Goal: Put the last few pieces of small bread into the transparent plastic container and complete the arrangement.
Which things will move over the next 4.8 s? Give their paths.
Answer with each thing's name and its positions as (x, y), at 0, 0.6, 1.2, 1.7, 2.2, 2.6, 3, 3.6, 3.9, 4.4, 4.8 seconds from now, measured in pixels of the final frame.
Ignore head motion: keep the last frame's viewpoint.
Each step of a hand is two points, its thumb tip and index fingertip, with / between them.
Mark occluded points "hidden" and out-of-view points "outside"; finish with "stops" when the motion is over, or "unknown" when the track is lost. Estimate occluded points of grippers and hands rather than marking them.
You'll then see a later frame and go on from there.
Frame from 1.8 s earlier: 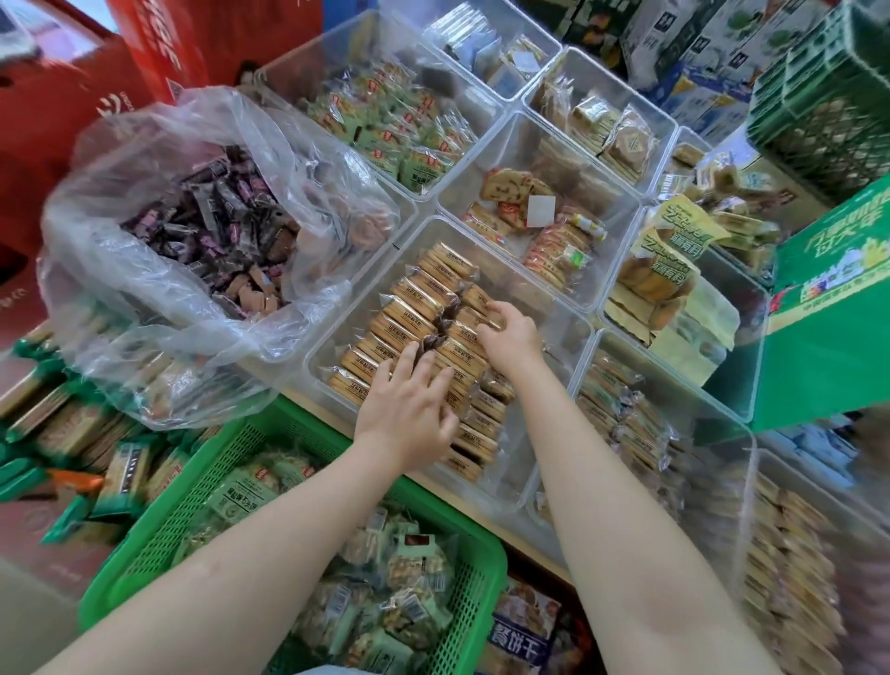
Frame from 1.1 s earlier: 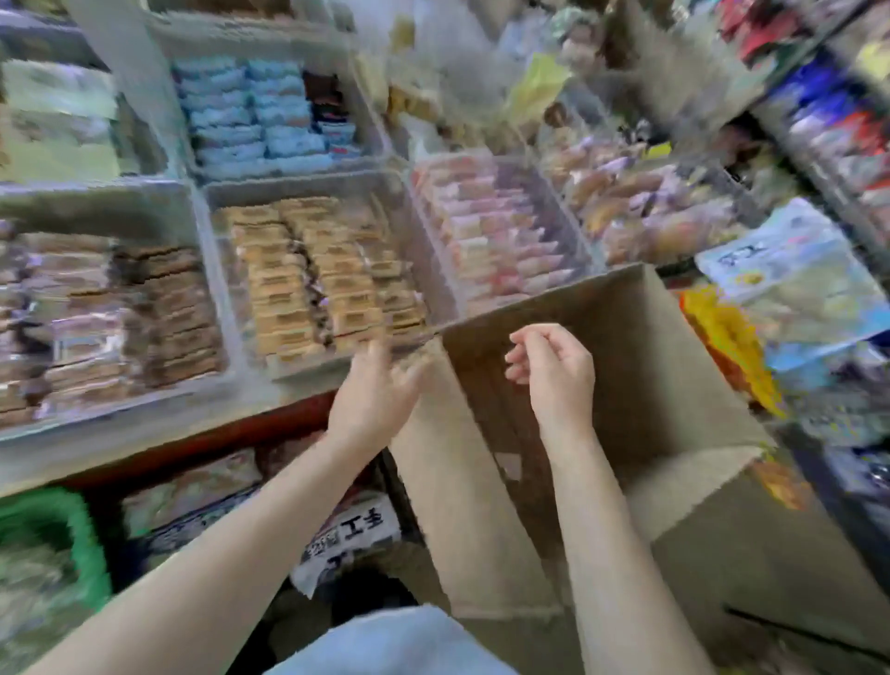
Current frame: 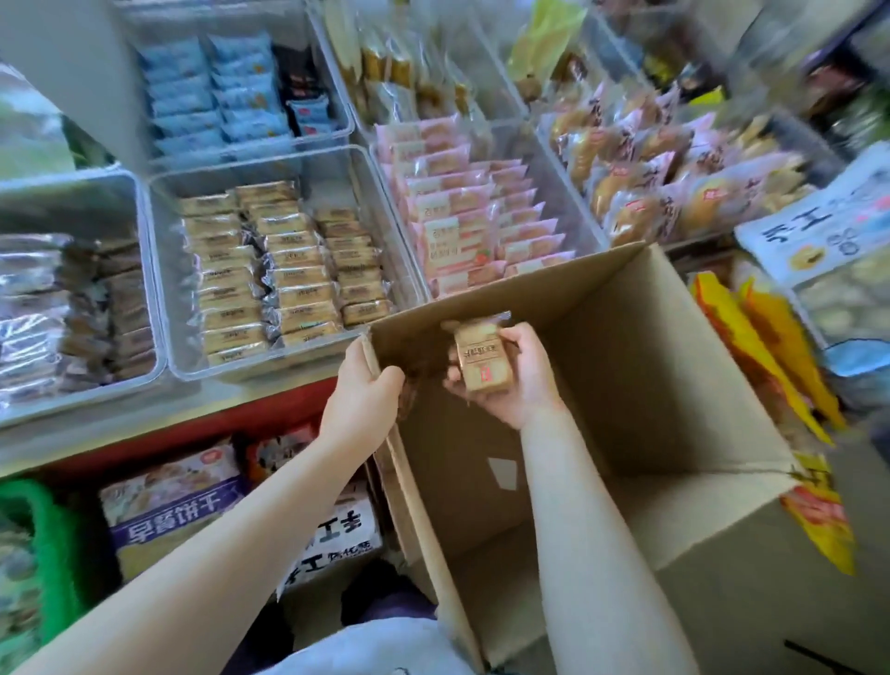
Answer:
golden wrapped small bread: (483, 358) (73, 359) outside outside outside stops
brown wrapped small bread: hidden hidden hidden hidden hidden hidden (418, 422) (430, 395) (424, 349) outside outside
open cardboard box: (570, 445) (547, 393) (547, 393) (547, 393) (547, 393) (547, 393) (575, 452) (580, 452) (466, 392) stops
left hand: (395, 363)/(376, 334) outside outside outside outside (354, 340)/(322, 311) (385, 369)/(390, 322) (394, 364)/(386, 317) (322, 338)/(334, 341) outside outside
right hand: (495, 330)/(451, 330) outside outside outside outside (454, 316)/(438, 323) (435, 401)/(446, 401) (443, 381)/(426, 397) (452, 310)/(390, 341) outside (4, 233)/outside

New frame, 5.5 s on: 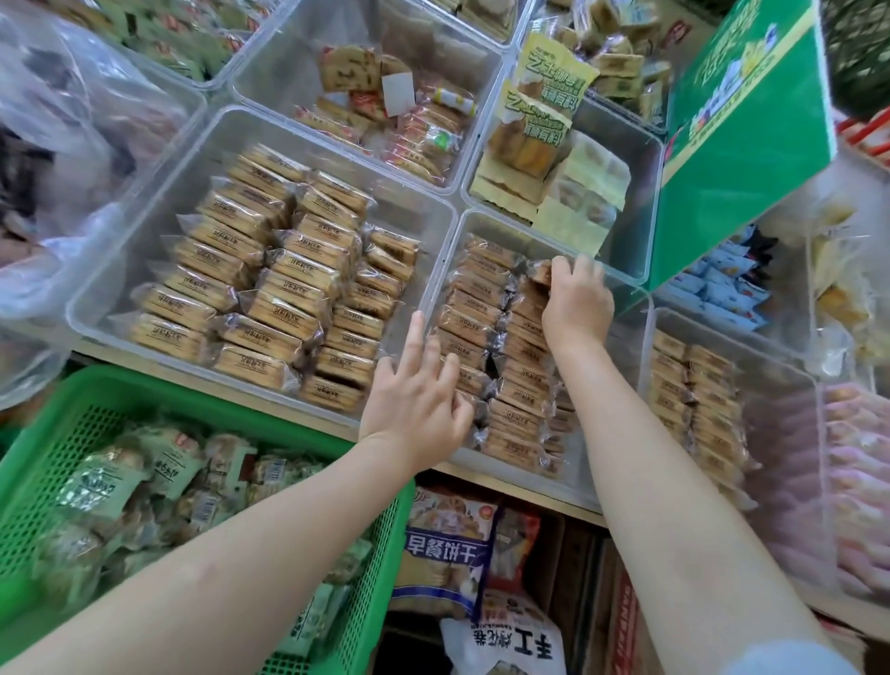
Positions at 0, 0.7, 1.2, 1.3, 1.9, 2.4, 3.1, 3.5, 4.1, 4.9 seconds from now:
left hand: (462, 390)/(444, 349) (459, 392)/(438, 360) (531, 519)/(519, 459) (524, 516)/(518, 451) (393, 488)/(403, 499) (131, 333)/(144, 334) (132, 306)/(172, 280) (131, 266)/(149, 255) (133, 263)/(141, 261) (154, 236)/(160, 244)
right hand: (572, 292)/(563, 275) (515, 317)/(531, 286) (558, 504)/(548, 459) (568, 507)/(557, 463) (530, 475)/(509, 464) (252, 368)/(254, 358) (241, 338)/(347, 326) (219, 280)/(231, 274) (215, 278)/(230, 265) (234, 262)/(238, 275)

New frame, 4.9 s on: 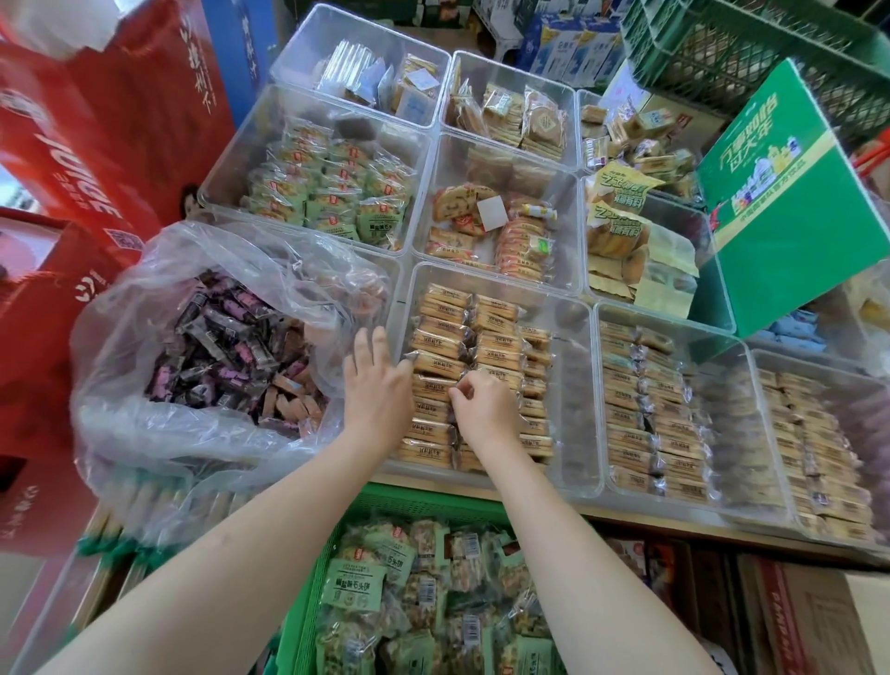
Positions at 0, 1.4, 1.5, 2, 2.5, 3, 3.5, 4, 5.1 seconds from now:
left hand: (400, 377)/(399, 381) (405, 359)/(398, 354) (408, 358)/(400, 347) (411, 335)/(405, 348) (440, 348)/(422, 317) (445, 356)/(425, 314) (443, 352)/(424, 314) (444, 353)/(422, 300) (444, 352)/(426, 301)
right hand: (457, 384)/(459, 393) (457, 361)/(457, 368) (459, 354)/(464, 364) (465, 344)/(462, 363) (456, 339)/(466, 348) (466, 323)/(462, 334) (463, 323)/(460, 333) (458, 311)/(472, 297) (463, 292)/(457, 300)

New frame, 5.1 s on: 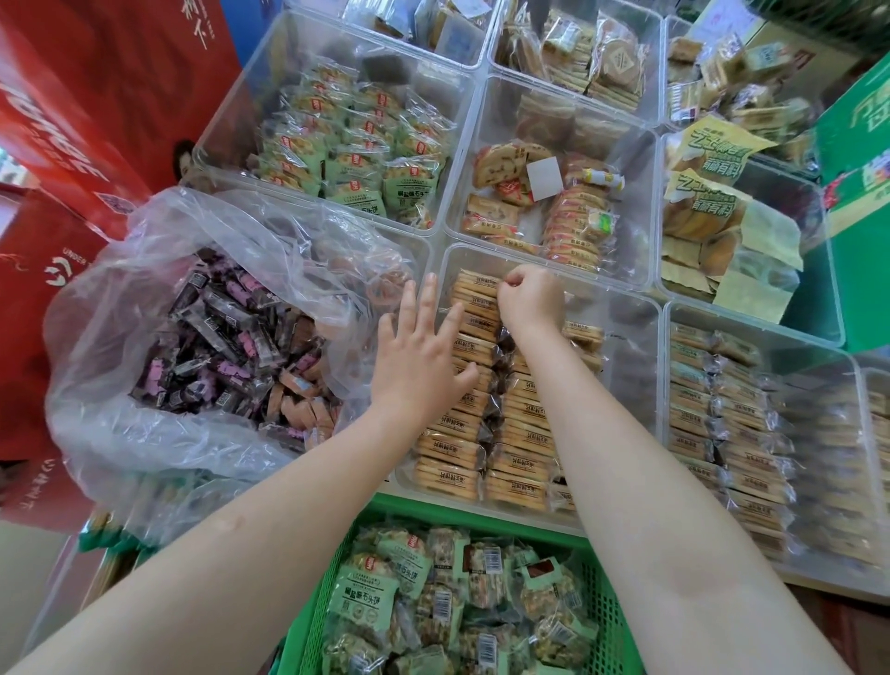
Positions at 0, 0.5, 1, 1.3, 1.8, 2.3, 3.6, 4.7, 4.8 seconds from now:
left hand: (476, 358)/(458, 293) (475, 357)/(457, 293) (477, 358)/(458, 294) (476, 359)/(457, 297) (476, 359)/(456, 299) (482, 330)/(462, 275) (471, 331)/(454, 304) (442, 393)/(438, 347) (441, 396)/(439, 349)
right hand: (504, 281)/(495, 291) (486, 277)/(509, 292) (494, 272)/(504, 282) (506, 277)/(508, 284) (510, 274)/(509, 280) (500, 278)/(499, 287) (500, 314)/(511, 314) (498, 339)/(503, 347) (503, 335)/(515, 342)

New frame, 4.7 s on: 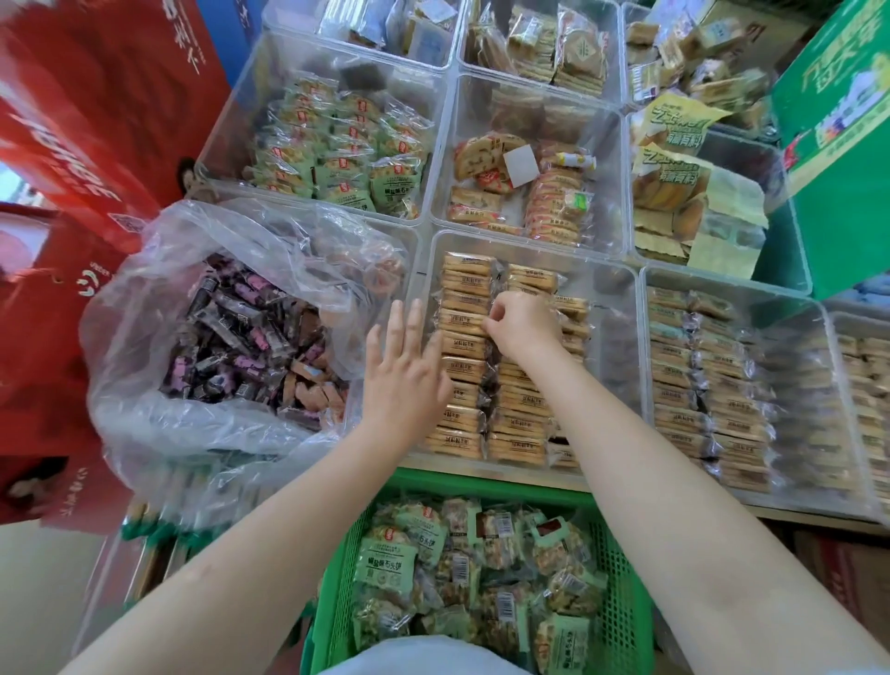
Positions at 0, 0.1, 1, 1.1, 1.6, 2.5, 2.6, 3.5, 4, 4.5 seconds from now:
left hand: (442, 365)/(434, 326) (440, 368)/(435, 327) (440, 366)/(432, 334) (440, 365)/(434, 334) (443, 372)/(428, 383) (438, 404)/(438, 379) (434, 405)/(431, 393) (431, 400)/(435, 363) (477, 402)/(477, 370) (474, 452)/(453, 439)
right hand: (489, 314)/(495, 321) (493, 310)/(504, 315) (478, 365)/(485, 380) (487, 362)/(485, 372) (485, 357)/(491, 370) (489, 377)/(493, 390) (483, 380)/(490, 391) (490, 366)/(502, 383) (485, 361)/(491, 366) (480, 397)/(491, 398)

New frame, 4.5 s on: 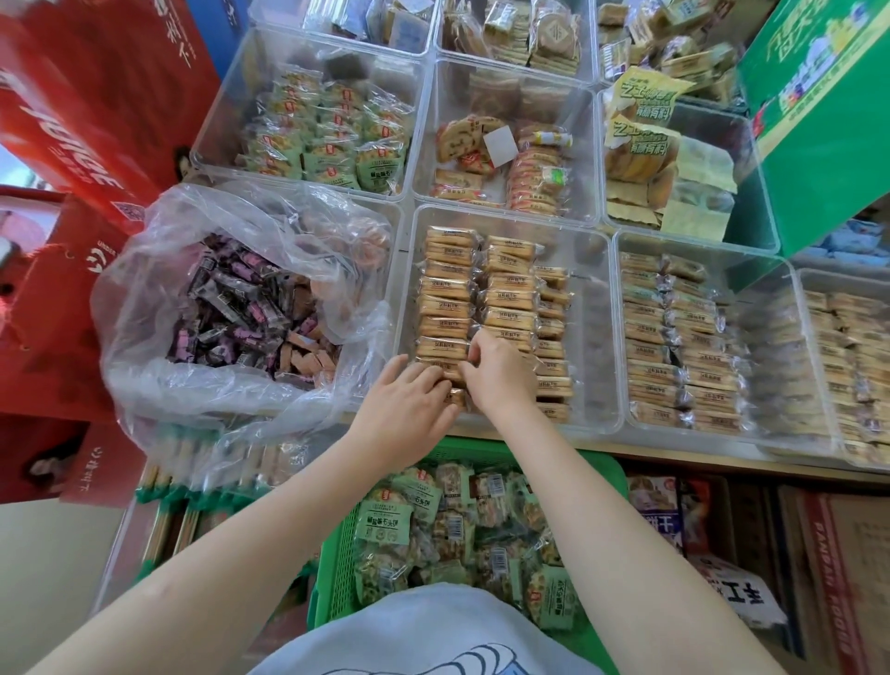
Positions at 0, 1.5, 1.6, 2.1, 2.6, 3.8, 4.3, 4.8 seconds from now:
left hand: (456, 402)/(439, 396) (497, 390)/(485, 374) (494, 391)/(478, 388) (497, 392)/(477, 394) (532, 424)/(522, 398) (511, 391)/(496, 355) (519, 388)/(510, 347) (519, 386)/(512, 349)
right hand: (463, 356)/(473, 356) (526, 384)/(543, 402) (529, 375)/(538, 394) (534, 379)/(535, 397) (530, 396)/(550, 410) (518, 354)/(530, 363) (522, 336)/(530, 340) (523, 337)/(526, 340)

